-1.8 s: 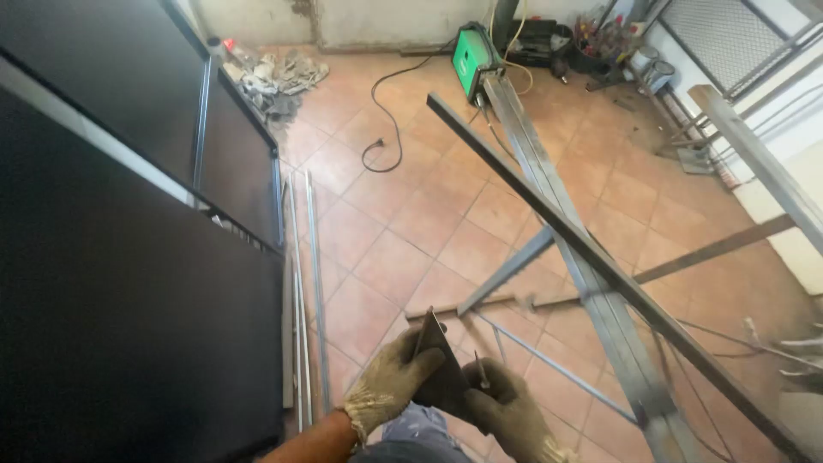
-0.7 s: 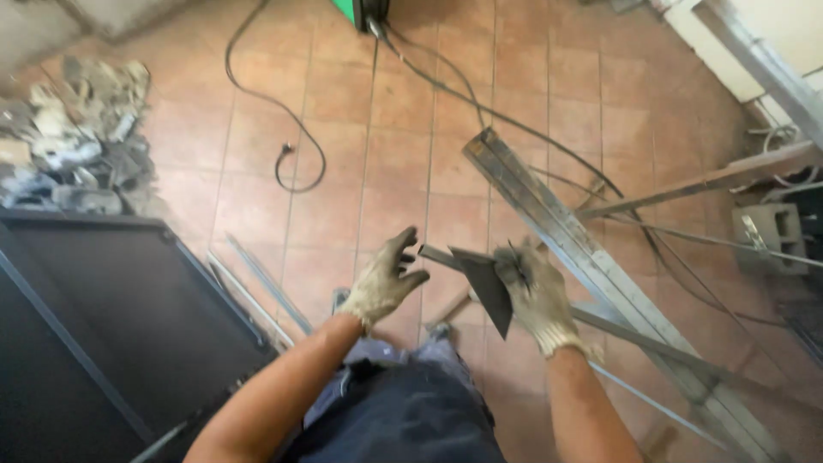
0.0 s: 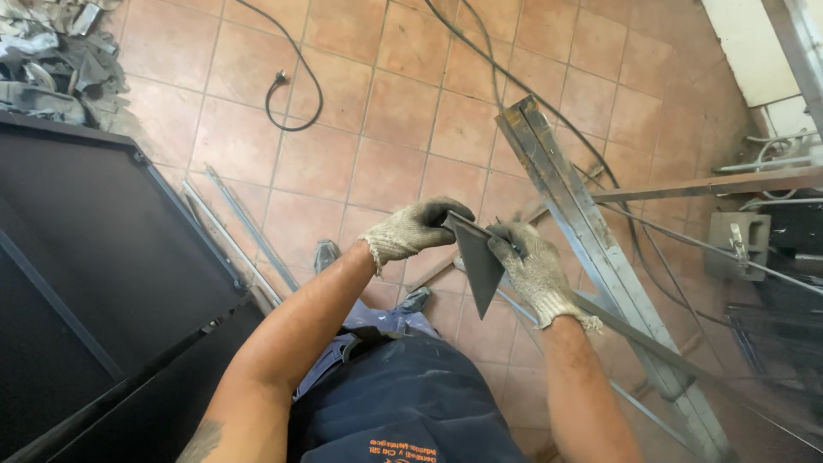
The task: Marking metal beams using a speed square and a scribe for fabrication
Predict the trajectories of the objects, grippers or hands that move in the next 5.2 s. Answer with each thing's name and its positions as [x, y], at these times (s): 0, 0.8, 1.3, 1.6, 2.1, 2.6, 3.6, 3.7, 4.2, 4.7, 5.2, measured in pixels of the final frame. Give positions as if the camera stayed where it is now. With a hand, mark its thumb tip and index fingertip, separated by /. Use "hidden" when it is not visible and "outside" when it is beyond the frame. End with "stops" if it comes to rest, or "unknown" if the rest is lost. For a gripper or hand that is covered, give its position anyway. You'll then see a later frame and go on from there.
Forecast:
triangular metal speed square: [478, 261] [478, 260] [478, 260] [478, 259] [478, 259] [477, 258] [475, 245] [475, 244] [474, 241] [473, 239] [469, 235]
metal scribe with red cap: [511, 243] [514, 246] [514, 247] [514, 248] [514, 248] [501, 253] [472, 265] [470, 262] [467, 264] stops
right hand: [493, 236]/[492, 230] [496, 239]/[495, 231] [493, 239]/[494, 232] [496, 240]/[496, 233] [495, 239]/[495, 230] [494, 265]/[500, 252] [456, 255]/[469, 248] [449, 259]/[462, 249] [452, 256]/[458, 256] [453, 249]/[460, 242] [447, 256]/[446, 246]

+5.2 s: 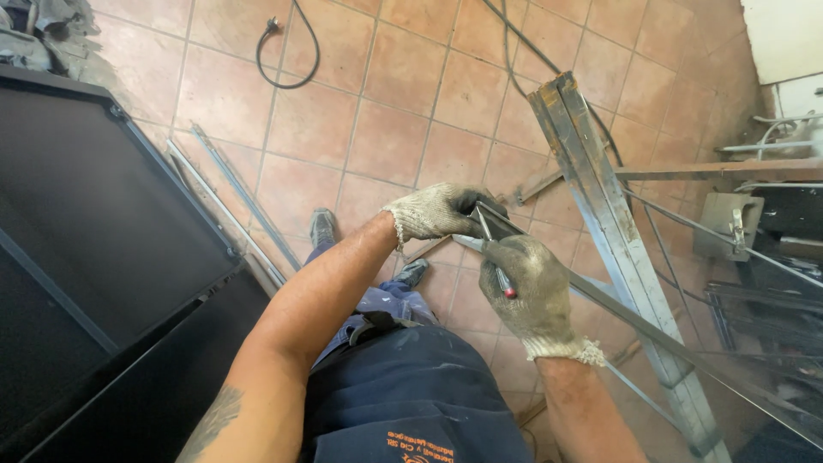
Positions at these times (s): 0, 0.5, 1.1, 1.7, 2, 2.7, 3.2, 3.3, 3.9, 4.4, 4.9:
triangular metal speed square: [502, 229] [508, 237] [503, 230] [502, 227] [504, 235] [504, 241] [509, 246] [515, 242] [525, 229] [562, 240] [539, 226]
metal scribe with red cap: [498, 261] [512, 273] [498, 262] [502, 258] [509, 280] [525, 289] [543, 256] [553, 250] [566, 229] [603, 234] [577, 217]
long dark steel tube profile: [646, 327] [651, 331] [647, 326] [648, 327] [650, 328] [653, 332] [665, 340] [664, 340] [671, 347] [692, 346] [665, 311]
left hand: [491, 235]/[504, 213] [491, 235]/[508, 214] [494, 235]/[507, 215] [489, 233]/[508, 212] [490, 235]/[505, 211] [485, 235]/[504, 211] [495, 232]/[497, 215] [494, 228]/[490, 218] [505, 216]/[480, 190] [500, 201]/[494, 228] [530, 243]/[517, 244]
right hand: [482, 255]/[482, 244] [491, 251]/[492, 242] [483, 254]/[488, 249] [483, 230]/[490, 233] [486, 268]/[492, 264] [500, 276]/[502, 271] [514, 270]/[523, 254] [513, 268]/[535, 249] [538, 235]/[546, 230] [583, 243]/[589, 235] [548, 225]/[565, 204]

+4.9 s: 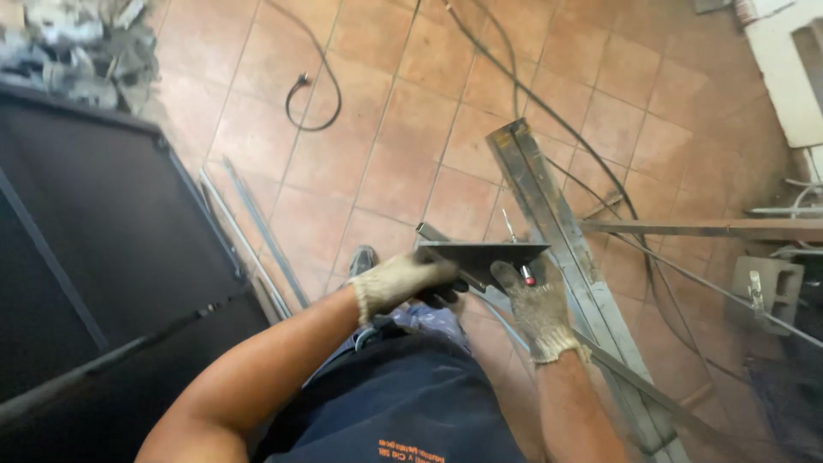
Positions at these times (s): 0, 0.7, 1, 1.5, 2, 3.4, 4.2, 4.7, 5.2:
triangular metal speed square: [482, 258] [479, 249] [475, 240] [473, 231] [473, 225] [467, 238] [459, 240] [463, 258] [466, 243]
metal scribe with red cap: [518, 252] [541, 279] [557, 243] [498, 252] [495, 258] [495, 214] [462, 194] [462, 202] [476, 195]
long dark steel tube profile: [592, 350] [578, 324] [575, 306] [557, 292] [550, 281] [517, 274] [503, 266] [510, 284] [525, 275]
left hand: [461, 271]/[458, 274] [448, 246]/[451, 245] [451, 241]/[451, 246] [455, 234]/[448, 219] [467, 240]/[467, 230] [472, 212]/[452, 214] [472, 207]/[457, 213] [482, 224]/[460, 222] [474, 215]/[456, 215]
right hand: [487, 258]/[510, 240] [429, 264]/[429, 240] [498, 250]/[538, 240] [475, 269]/[466, 268] [461, 269]/[475, 279] [481, 213]/[479, 210] [437, 190]/[448, 190] [448, 189]/[457, 190] [458, 202]/[459, 190]

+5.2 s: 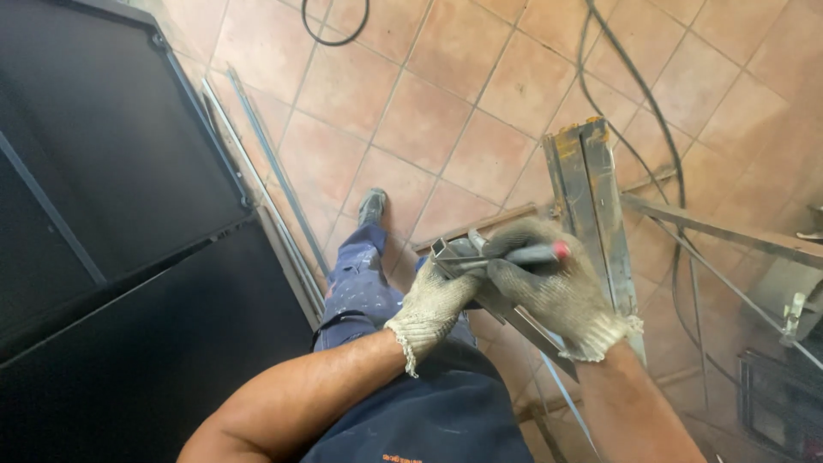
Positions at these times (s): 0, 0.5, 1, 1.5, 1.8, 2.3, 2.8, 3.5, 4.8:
triangular metal speed square: [486, 288] [480, 289] [489, 282] [485, 292] [490, 286] [497, 278] [504, 280] [596, 362] [471, 307]
metal scribe with red cap: [512, 256] [498, 248] [512, 243] [497, 247] [512, 242] [563, 247] [505, 309] [618, 420] [507, 346]
long dark steel tube profile: [550, 350] [540, 342] [561, 353] [546, 346] [554, 351] [560, 359] [614, 430] [613, 458] outside
left hand: [503, 263]/[481, 242] [505, 258]/[477, 250] [498, 267]/[479, 248] [508, 259]/[492, 240] [519, 257]/[491, 239] [495, 268]/[474, 253] [474, 277]/[474, 251] [477, 295]/[483, 279] [464, 337]/[454, 302]
right hand: [486, 263]/[491, 242] [471, 236]/[478, 224] [488, 245]/[493, 230] [464, 251]/[468, 243] [490, 240]/[492, 226] [518, 250]/[525, 237] [468, 323]/[487, 315] [565, 397]/[606, 383] [472, 341]/[490, 341]

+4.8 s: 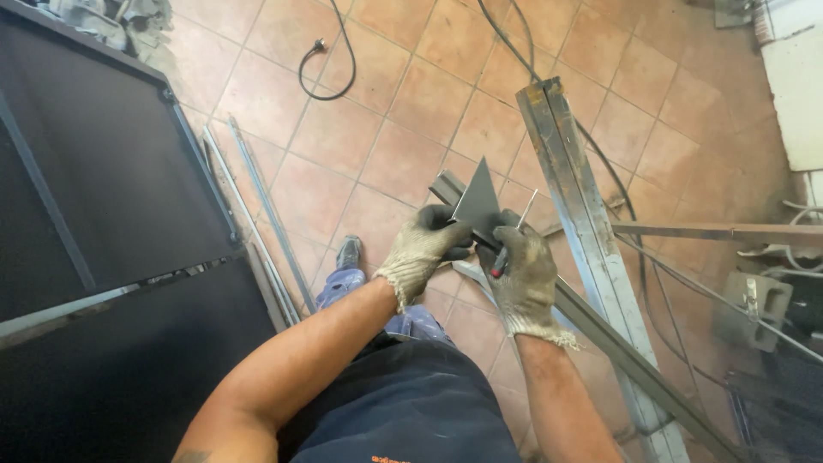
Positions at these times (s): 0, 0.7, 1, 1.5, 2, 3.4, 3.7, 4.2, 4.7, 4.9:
triangular metal speed square: [478, 206] [468, 184] [472, 183] [470, 181] [470, 180] [477, 188] [467, 196] [477, 188] [478, 196] [476, 188]
metal scribe with red cap: [513, 238] [485, 214] [486, 214] [481, 212] [480, 211] [490, 147] [472, 148] [515, 108] [483, 121] [529, 103]
long dark steel tube profile: [592, 327] [569, 310] [570, 306] [564, 300] [564, 299] [514, 252] [508, 250] [535, 267] [537, 265] [539, 272]
left hand: [477, 222]/[462, 213] [484, 204]/[474, 192] [479, 209]/[468, 198] [476, 205]/[467, 197] [483, 204]/[473, 199] [475, 210]/[472, 204] [473, 209]/[469, 201] [478, 213]/[469, 210] [478, 211]/[472, 207] [475, 207]/[469, 202]
right hand: [482, 244]/[498, 233] [456, 208]/[466, 218] [461, 200]/[468, 219] [453, 199]/[462, 221] [457, 194]/[463, 218] [468, 130]/[475, 149] [459, 138]/[464, 160] [483, 113]/[498, 139] [464, 133]/[479, 150] [497, 99]/[504, 126]

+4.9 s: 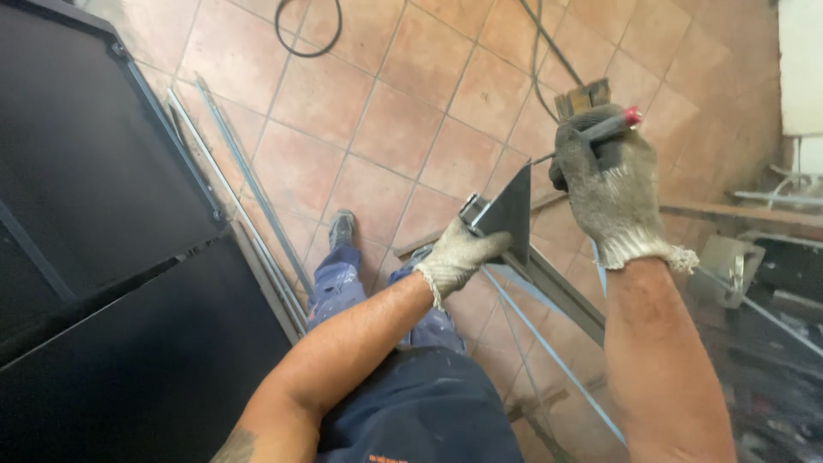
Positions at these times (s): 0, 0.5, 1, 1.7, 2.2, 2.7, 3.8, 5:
triangular metal speed square: [511, 212] [537, 293] outside [647, 423] [651, 327] [602, 290] [590, 276] outside
metal scribe with red cap: [592, 135] [554, 336] outside outside [656, 386] [631, 329] [610, 280] outside
long dark steel tube profile: [581, 313] [604, 331] [604, 331] [640, 351] [662, 359] stops
left hand: [511, 238]/[500, 224] [560, 346]/[522, 339] outside [590, 320]/[586, 310] [631, 347]/[638, 332] [602, 282]/[598, 270] [598, 311]/[590, 293] outside
right hand: [552, 128]/[556, 157] [508, 356]/[538, 316] outside [617, 446]/[644, 461] [642, 363]/[669, 356] [586, 322]/[608, 302] [547, 289]/[563, 277] outside

